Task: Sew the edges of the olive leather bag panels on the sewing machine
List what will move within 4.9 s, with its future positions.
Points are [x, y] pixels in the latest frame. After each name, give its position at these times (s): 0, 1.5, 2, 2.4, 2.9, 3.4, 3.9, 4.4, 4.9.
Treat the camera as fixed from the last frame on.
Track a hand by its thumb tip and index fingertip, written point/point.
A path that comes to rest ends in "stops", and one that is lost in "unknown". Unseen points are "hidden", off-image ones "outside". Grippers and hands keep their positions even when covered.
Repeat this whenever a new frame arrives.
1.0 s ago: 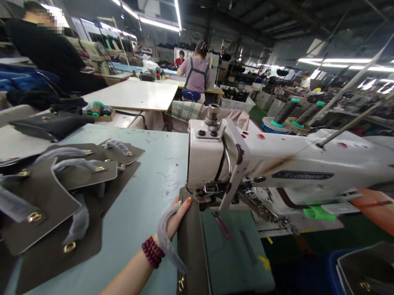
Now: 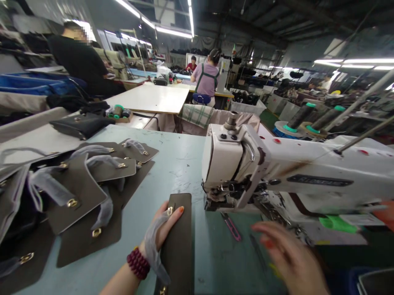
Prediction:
olive leather bag panel with wrapped handle: [177, 246] [189, 171] [189, 171] [189, 171] hidden hidden hidden hidden hidden
olive leather bag panel with wrapped handle: [71, 193] [122, 221] [178, 237] [176, 223] [191, 189] [192, 199] [193, 204] [190, 200] [190, 204]
left hand: [181, 207]/[181, 204] [110, 219]/[113, 205] [163, 271]/[165, 245] [186, 242]/[190, 236] [201, 191]/[200, 191] [206, 187]/[201, 180] [203, 194]/[205, 195] [204, 199]/[205, 204] [204, 197]/[202, 201]

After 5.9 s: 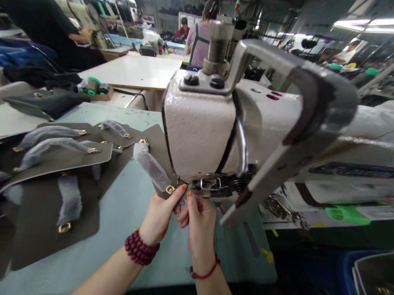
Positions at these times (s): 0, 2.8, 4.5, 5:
olive leather bag panel with wrapped handle: [157, 162] [165, 200] [138, 202] [147, 202]
right hand: [191, 193]/[185, 211] [213, 213]/[205, 210] [194, 203]/[185, 200] [194, 214]/[180, 219]

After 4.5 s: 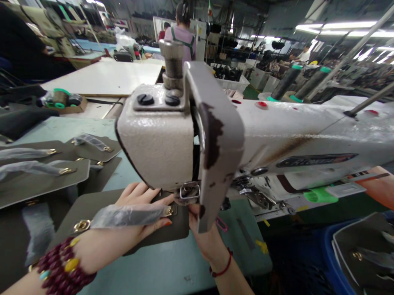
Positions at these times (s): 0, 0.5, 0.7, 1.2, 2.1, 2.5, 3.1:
olive leather bag panel with wrapped handle: [123, 220] [134, 218] [125, 216] [124, 215] [131, 217] stops
right hand: [184, 210]/[175, 208] [184, 222]/[171, 230] [183, 224]/[174, 231] [182, 224]/[174, 238] [185, 231]/[174, 233] [184, 223]/[174, 230] [185, 217]/[176, 235]

